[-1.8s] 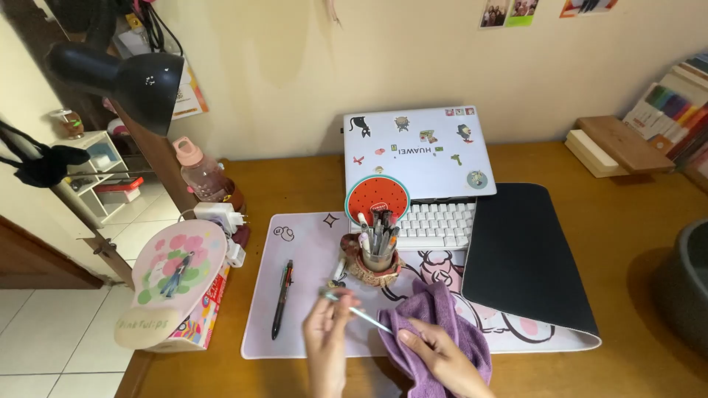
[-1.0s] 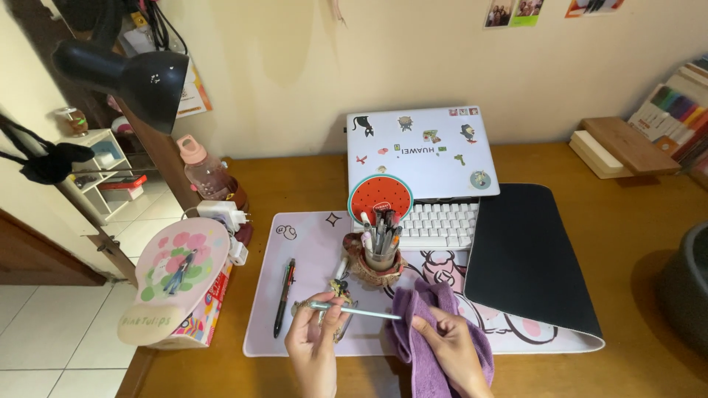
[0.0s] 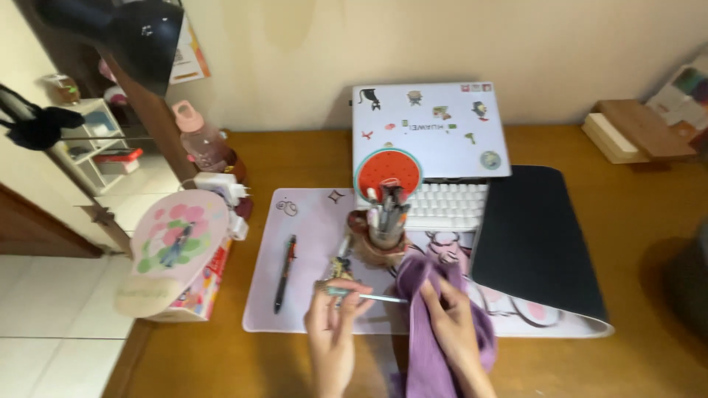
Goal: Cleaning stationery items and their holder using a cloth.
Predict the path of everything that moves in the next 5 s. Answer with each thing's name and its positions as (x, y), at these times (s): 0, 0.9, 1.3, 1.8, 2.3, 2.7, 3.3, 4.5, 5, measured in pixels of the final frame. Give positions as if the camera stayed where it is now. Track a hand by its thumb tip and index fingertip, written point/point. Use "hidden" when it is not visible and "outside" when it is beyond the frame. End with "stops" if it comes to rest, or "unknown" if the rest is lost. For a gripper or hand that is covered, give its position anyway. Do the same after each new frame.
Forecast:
purple cloth: (434, 323) (434, 342) (432, 340) (431, 342) (435, 334) (441, 324) (430, 312) (447, 318) (448, 320)
pale green pen: (363, 295) (353, 230) (372, 219) (371, 222) hidden hidden hidden hidden hidden
black multicolor pen: (284, 273) (284, 273) (284, 273) (284, 273) (289, 261) (290, 265) (417, 294) (425, 304) (425, 304)
left hand: (352, 293)/(360, 291) (343, 228)/(348, 223) (358, 216)/(369, 185) (363, 217)/(362, 208) (302, 256)/(291, 249) (292, 275)/(290, 276) (414, 303)/(410, 304) (425, 313)/(419, 315) (426, 308)/(424, 312)
right hand: (423, 282)/(413, 275) (442, 280)/(445, 305) (434, 284)/(434, 306) (430, 287)/(426, 306) (459, 278)/(433, 282) (479, 274)/(435, 269) (443, 280)/(433, 281) (456, 283)/(444, 276) (457, 280)/(448, 274)

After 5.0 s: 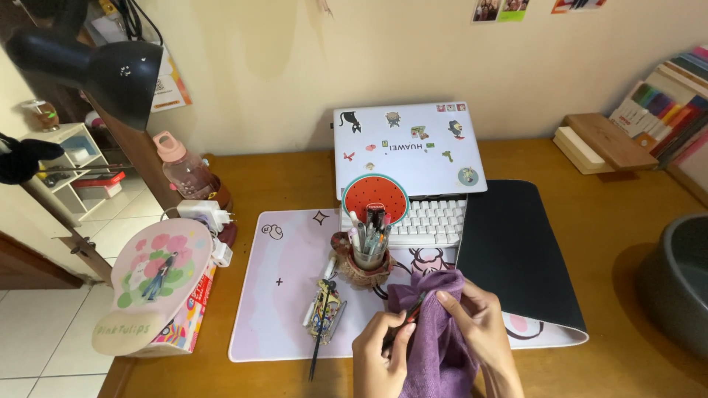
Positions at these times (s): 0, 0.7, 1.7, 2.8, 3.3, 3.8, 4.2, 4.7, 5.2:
purple cloth: (431, 334) (429, 336) (423, 318) (428, 328) stops
black multicolor pen: (407, 321) (409, 321) (416, 313) (418, 303) (425, 306) (419, 300) (419, 296) (441, 278) (435, 269)
left hand: (409, 324)/(407, 328) (411, 326)/(407, 325) (418, 322)/(414, 323) (416, 325)/(414, 301) (416, 329)/(411, 297) (413, 320)/(424, 317) (415, 315)/(425, 299) (426, 326)/(437, 324) (417, 328)/(417, 328)
right hand: (438, 294)/(428, 288) (444, 298)/(430, 293) (447, 278)/(420, 284) (429, 291)/(423, 301) (434, 303)/(425, 316) (426, 296)/(418, 288) (426, 290)/(418, 283) (450, 276)/(432, 276) (431, 293)/(416, 286)

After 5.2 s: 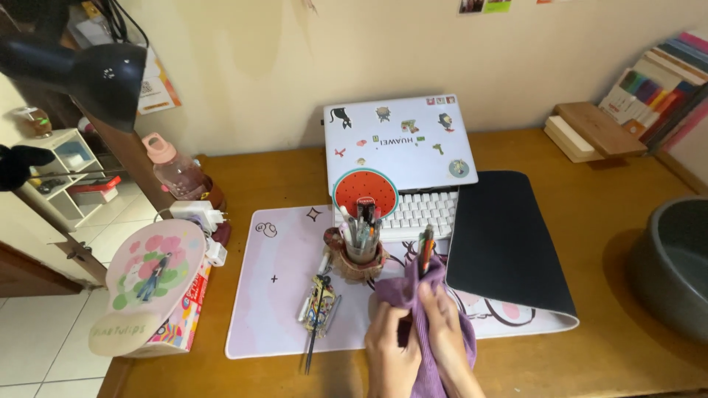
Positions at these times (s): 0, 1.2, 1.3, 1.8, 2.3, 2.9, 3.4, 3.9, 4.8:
purple cloth: (424, 318) (429, 338) (429, 340) (438, 326) (425, 314) (429, 327) (424, 325) (417, 329) (416, 327)
black multicolor pen: (424, 260) (358, 298) (357, 295) (388, 301) (409, 305) (378, 288) (352, 274) (325, 206) (351, 213)
left hand: (408, 319)/(408, 318) (308, 294)/(339, 256) (332, 299)/(351, 264) (384, 305)/(412, 310) (412, 311)/(408, 309) (412, 312)/(404, 307) (356, 285)/(372, 285) (324, 205)/(329, 205) (357, 208)/(344, 204)
right hand: (422, 284)/(407, 277) (406, 303)/(413, 320) (405, 302)/(410, 315) (457, 272)/(441, 266) (429, 285)/(421, 287) (431, 287)/(429, 304) (437, 268)/(431, 281) (420, 280)/(424, 297) (414, 285)/(413, 300)

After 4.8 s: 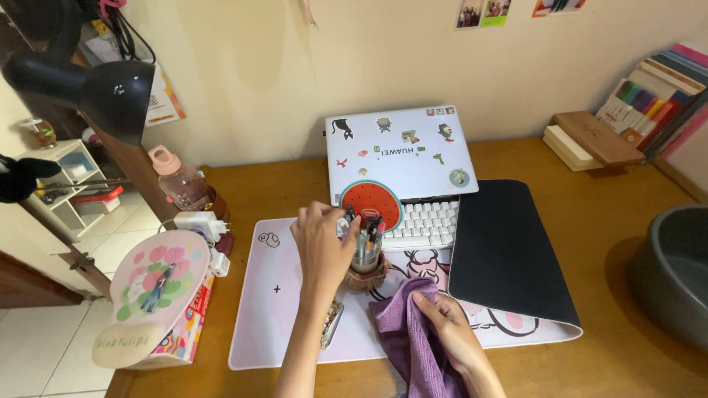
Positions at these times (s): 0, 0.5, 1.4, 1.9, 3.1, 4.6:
white pen with yellowish end: hidden hidden (296, 256) (365, 286) (405, 312) (399, 307)
left hand: (358, 219)/(345, 214) (341, 217)/(335, 210) (295, 257)/(291, 260) (361, 295)/(367, 296) (406, 315)/(408, 310) (398, 310)/(401, 312)
right hand: (415, 295)/(414, 310) (413, 296)/(411, 310) (423, 290)/(422, 306) (436, 276)/(425, 289) (421, 305)/(418, 308) (405, 301)/(402, 295)

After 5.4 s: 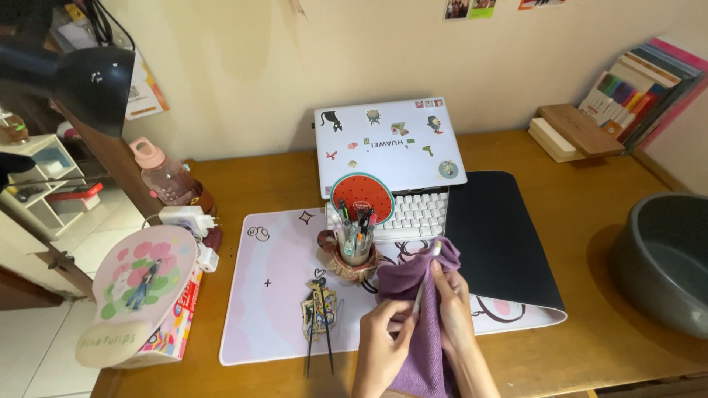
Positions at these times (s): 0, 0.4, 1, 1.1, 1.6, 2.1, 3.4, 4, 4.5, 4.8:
purple cloth: (420, 315) (419, 320) (417, 332) (416, 332) (420, 333) (415, 334) stops
white pen with yellowish end: (425, 279) (415, 261) (381, 281) (374, 287) (349, 293) (345, 295) (325, 218) (338, 222) stops
left hand: (415, 317)/(419, 308) (413, 320)/(411, 319) (383, 293)/(375, 268) (377, 291)/(380, 282) (337, 287)/(331, 292) (322, 290)/(321, 287) (314, 212)/(316, 195) (347, 220)/(326, 218) (346, 306)/(328, 299) (342, 301)/(337, 307)
right hand: (435, 265)/(436, 285) (419, 269)/(420, 296) (393, 291)/(391, 312) (386, 296)/(384, 319) (385, 308)/(386, 326) (387, 312)/(381, 314) (391, 307)/(384, 311) (388, 310)/(385, 320) (392, 306)/(393, 320) (392, 306)/(396, 322)

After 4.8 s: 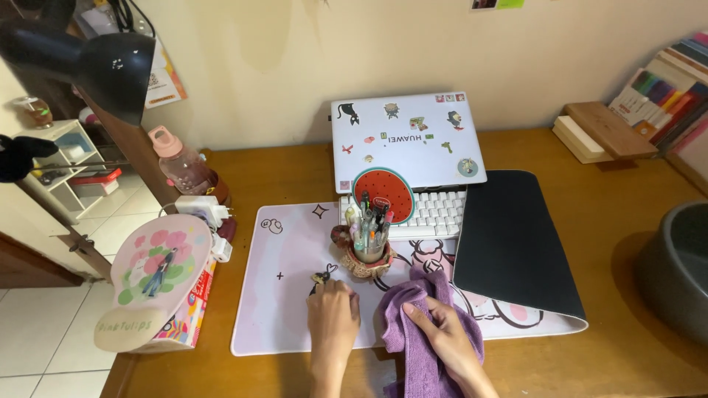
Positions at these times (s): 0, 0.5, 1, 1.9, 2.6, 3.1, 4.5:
small silver tweezers: (354, 303) (391, 299) (349, 297) (380, 317) (392, 317) (390, 311) (395, 328)
left hand: (353, 296)/(348, 302) (395, 298)/(394, 294) (329, 283)/(328, 278) (375, 310)/(372, 302) (383, 313)/(380, 307) (376, 310)/(370, 305) (381, 313)/(376, 304)
right hand: (405, 305)/(408, 322) (394, 314)/(391, 298) (396, 316)/(387, 310) (397, 325)/(389, 317) (417, 313)/(416, 305) (411, 318)/(399, 305) (405, 341)/(418, 338)

